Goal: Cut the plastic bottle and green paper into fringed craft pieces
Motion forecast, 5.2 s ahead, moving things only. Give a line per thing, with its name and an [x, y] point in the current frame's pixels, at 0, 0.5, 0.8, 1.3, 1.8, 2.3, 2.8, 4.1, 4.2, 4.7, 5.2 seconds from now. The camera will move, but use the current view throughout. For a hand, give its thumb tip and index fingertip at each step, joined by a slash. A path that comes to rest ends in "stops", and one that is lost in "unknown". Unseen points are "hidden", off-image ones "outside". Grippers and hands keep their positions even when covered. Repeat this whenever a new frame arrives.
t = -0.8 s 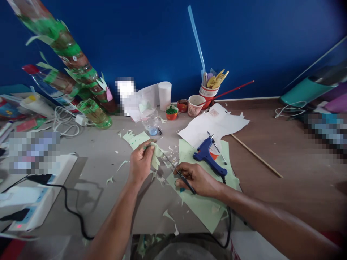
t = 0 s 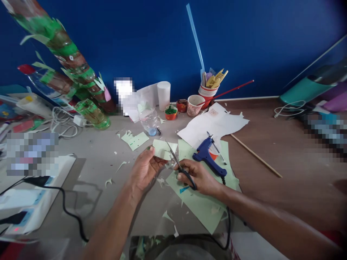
small light green paper piece: [165, 150] [163, 149] [163, 148] [157, 145] [158, 147] [158, 148] stops
left hand: [155, 148]/[159, 148] [158, 150]/[159, 149] [159, 150]/[159, 155] [160, 151]/[157, 161] [160, 152]/[159, 158] [162, 156]/[161, 159] stops

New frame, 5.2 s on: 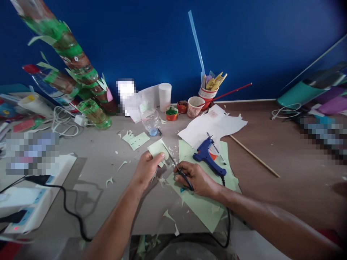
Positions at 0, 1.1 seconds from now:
small light green paper piece: [158, 149] [165, 155]
left hand: [164, 154]/[164, 158] [171, 159]/[170, 165]

